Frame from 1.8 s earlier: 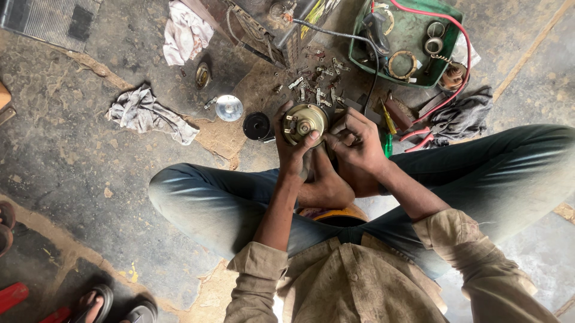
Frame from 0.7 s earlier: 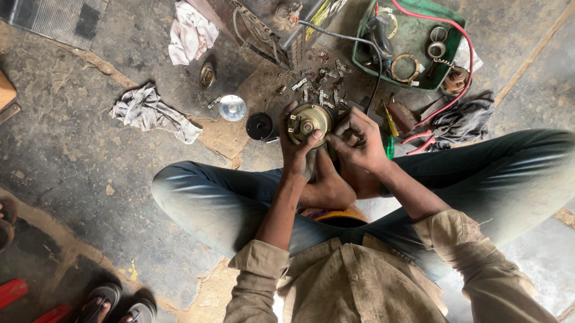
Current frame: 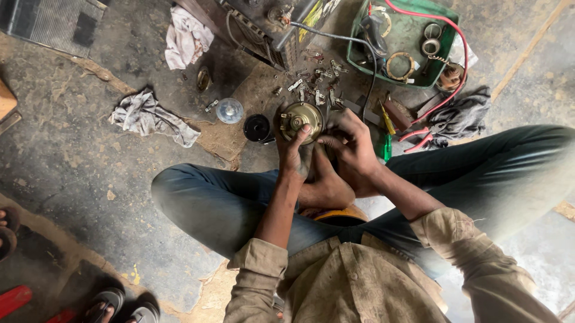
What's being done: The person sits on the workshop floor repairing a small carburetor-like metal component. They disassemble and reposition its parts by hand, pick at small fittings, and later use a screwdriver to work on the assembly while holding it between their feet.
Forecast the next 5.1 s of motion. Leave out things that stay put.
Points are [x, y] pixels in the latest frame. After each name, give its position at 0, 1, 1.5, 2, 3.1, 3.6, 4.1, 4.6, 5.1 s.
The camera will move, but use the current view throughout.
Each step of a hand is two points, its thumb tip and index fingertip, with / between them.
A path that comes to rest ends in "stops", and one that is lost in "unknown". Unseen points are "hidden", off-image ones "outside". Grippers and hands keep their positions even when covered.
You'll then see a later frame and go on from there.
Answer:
round brass and black horn assembly: [301, 123] [298, 117] [312, 128] [327, 140] stops
small metal spanner: hidden [341, 113] [351, 85] [357, 120] [351, 124] stops
left hand: [308, 130]/[285, 104] [299, 129]/[288, 106] [332, 144]/[311, 108] [342, 155]/[329, 121] [340, 156]/[330, 123] stops
right hand: [321, 141]/[325, 118] [341, 128]/[343, 116] [362, 104]/[359, 86] [362, 139]/[350, 125] [345, 135]/[349, 121] [358, 136]/[356, 123] [350, 132]/[353, 120] [345, 133]/[353, 122] [342, 136]/[349, 123]

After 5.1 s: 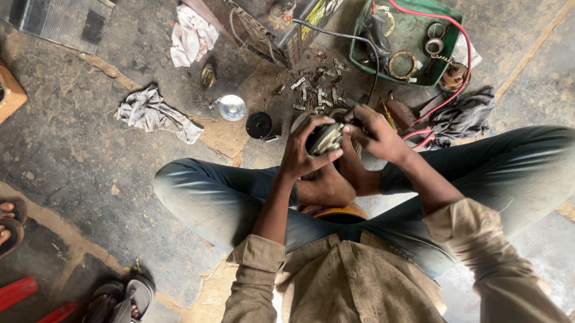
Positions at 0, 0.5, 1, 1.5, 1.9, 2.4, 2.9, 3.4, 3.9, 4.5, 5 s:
round brass and black horn assembly: [325, 138] [326, 140] [327, 141] [324, 138] [327, 142] [326, 140] [324, 136] [325, 141] [324, 139] [312, 130] [315, 131]
left hand: [339, 153]/[330, 121] [341, 155]/[331, 122] [341, 157]/[331, 124] [339, 154]/[330, 120] [342, 155]/[332, 124] [341, 155]/[332, 123] [338, 152]/[329, 119] [338, 158]/[330, 126] [339, 153]/[335, 123] [314, 136]/[316, 118] [320, 139]/[320, 117]
right hand: [344, 134]/[352, 121] [352, 133]/[355, 119] [357, 135]/[359, 122] [355, 133]/[353, 114] [347, 134]/[352, 124] [357, 135]/[350, 121] [349, 129]/[357, 115] [358, 134]/[348, 122] [350, 129]/[351, 119] [351, 138]/[343, 126] [351, 138]/[346, 130]

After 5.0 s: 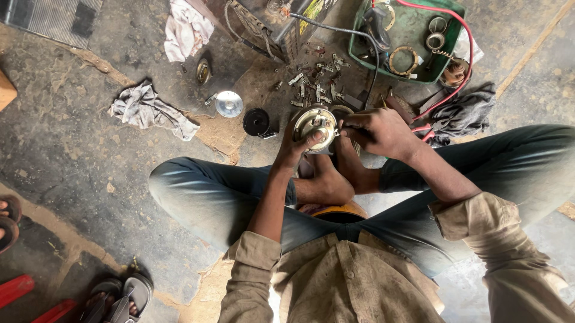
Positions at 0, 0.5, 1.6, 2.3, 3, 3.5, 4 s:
round brass and black horn assembly: [314, 128] [314, 123] [335, 128] [308, 129] stops
small metal spanner: [351, 129] [348, 130] [369, 101] [350, 127] [343, 127] [347, 129] [346, 138]
left hand: [319, 137]/[320, 113] [319, 136]/[310, 103] [334, 166]/[328, 110] [317, 141]/[317, 110] [309, 137]/[311, 110] [305, 135]/[308, 109] [311, 136]/[313, 111]
right hand: [351, 136]/[346, 127] [345, 138]/[338, 129] [360, 112]/[360, 98] [353, 135]/[347, 121] [346, 133]/[344, 120] [341, 133]/[339, 122] [333, 136]/[334, 129]

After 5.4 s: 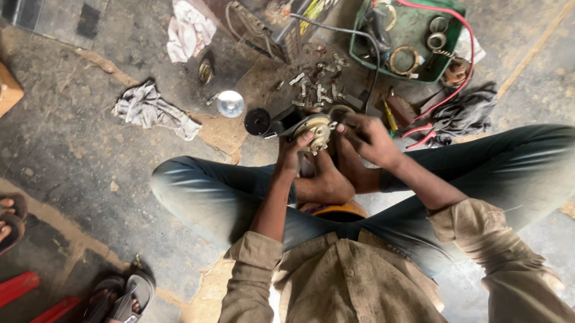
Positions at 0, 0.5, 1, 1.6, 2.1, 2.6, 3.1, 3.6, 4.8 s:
left hand: [310, 134]/[313, 110] [311, 137]/[313, 113] [317, 139]/[318, 114] [320, 139]/[324, 116] [312, 131]/[318, 110] [308, 132]/[315, 108] [313, 133]/[316, 114] [306, 134]/[303, 110] [308, 132]/[311, 110]
right hand: [338, 130]/[338, 130] [338, 132]/[341, 128] [346, 137]/[344, 125] [349, 138]/[348, 124] [342, 132]/[344, 121] [335, 130]/[336, 131] [341, 133]/[340, 120] [337, 127]/[346, 121] [335, 126]/[340, 135]

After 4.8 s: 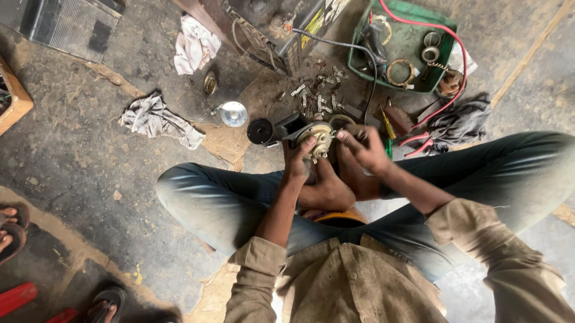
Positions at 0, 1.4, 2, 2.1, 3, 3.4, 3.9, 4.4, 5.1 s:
round brass and black horn assembly: [308, 136] [322, 136] stops
small metal spanner: [348, 137] [351, 128] [351, 128] [350, 123] stops
left hand: [311, 140]/[312, 120] [321, 139]/[324, 121] stops
right hand: [336, 135]/[340, 143] [350, 137]/[349, 125] [351, 135]/[347, 121] [350, 129]/[354, 122] [343, 133]/[349, 125] [347, 131]/[348, 120] [349, 133]/[351, 121] [348, 131]/[351, 121] [347, 132]/[345, 120]

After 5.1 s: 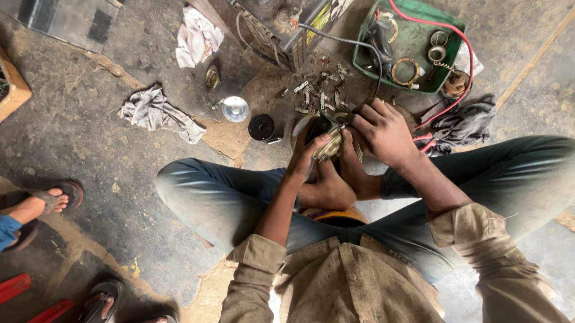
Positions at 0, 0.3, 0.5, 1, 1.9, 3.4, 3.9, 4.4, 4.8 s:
small metal spanner: [352, 124] [352, 124] [353, 124] [352, 125] [350, 126] [354, 129] [353, 129] [355, 133] [367, 136]
left hand: [325, 137]/[327, 119] [329, 138]/[330, 122] [326, 140]/[328, 122] [321, 134]/[328, 119] [322, 136]/[324, 118] [330, 143]/[334, 128] [327, 138]/[332, 124] [333, 143]/[335, 129] [332, 148]/[338, 129]
right hand: [351, 132]/[349, 120] [351, 134]/[354, 122] [349, 133]/[357, 126] [353, 133]/[355, 122] [351, 136]/[356, 125] [355, 136]/[365, 129] [355, 137]/[356, 127] [354, 139]/[361, 126] [355, 139]/[364, 130]

